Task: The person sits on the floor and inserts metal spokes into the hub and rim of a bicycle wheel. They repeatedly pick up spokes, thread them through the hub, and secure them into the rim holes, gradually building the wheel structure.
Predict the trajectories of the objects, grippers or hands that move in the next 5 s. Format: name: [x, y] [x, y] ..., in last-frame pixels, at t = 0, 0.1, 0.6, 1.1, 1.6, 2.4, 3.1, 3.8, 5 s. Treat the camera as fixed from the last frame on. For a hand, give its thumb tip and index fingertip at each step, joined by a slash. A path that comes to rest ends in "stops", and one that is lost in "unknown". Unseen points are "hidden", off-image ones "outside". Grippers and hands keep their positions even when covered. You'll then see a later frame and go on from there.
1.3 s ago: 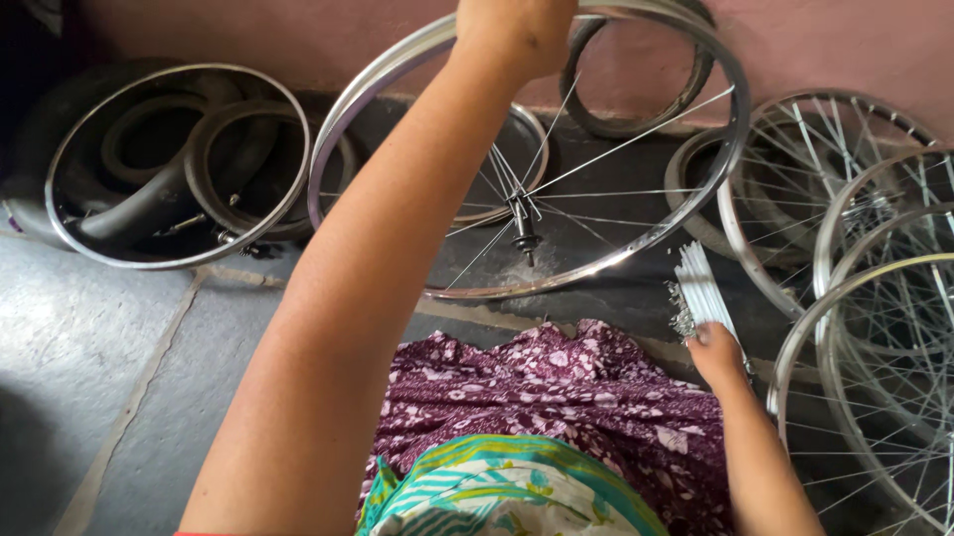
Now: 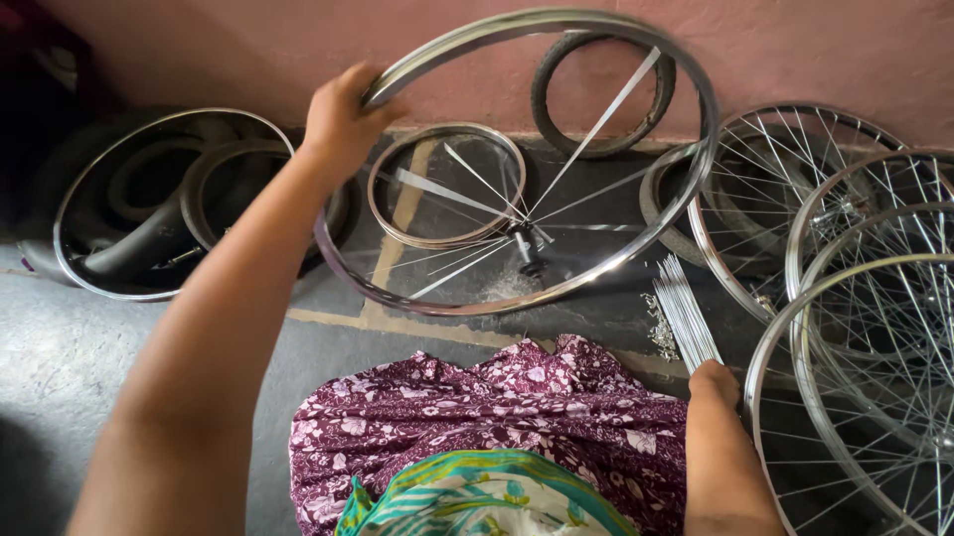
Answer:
partly spoked silver bicycle wheel: [516, 162] [507, 165] [517, 161] [505, 166] [499, 171] [498, 170] [503, 170] [510, 171] hidden
single metal spoke: hidden hidden hidden [620, 319] [520, 302] [519, 298] [509, 259] hidden hidden
left hand: [403, 111]/[386, 84] [438, 79]/[421, 50] [510, 62]/[495, 25] [483, 78]/[458, 49] [461, 97]/[435, 62] [463, 96]/[438, 68] [471, 98]/[457, 55] [476, 99]/[458, 64] unknown
right hand: [708, 366]/[708, 367] [708, 366]/[707, 369] [701, 367]/[707, 363] [607, 387]/[602, 375] [538, 385]/[533, 372] [536, 383]/[531, 370] [527, 317]/[519, 308] [573, 287]/[588, 266] [702, 366]/[705, 364]

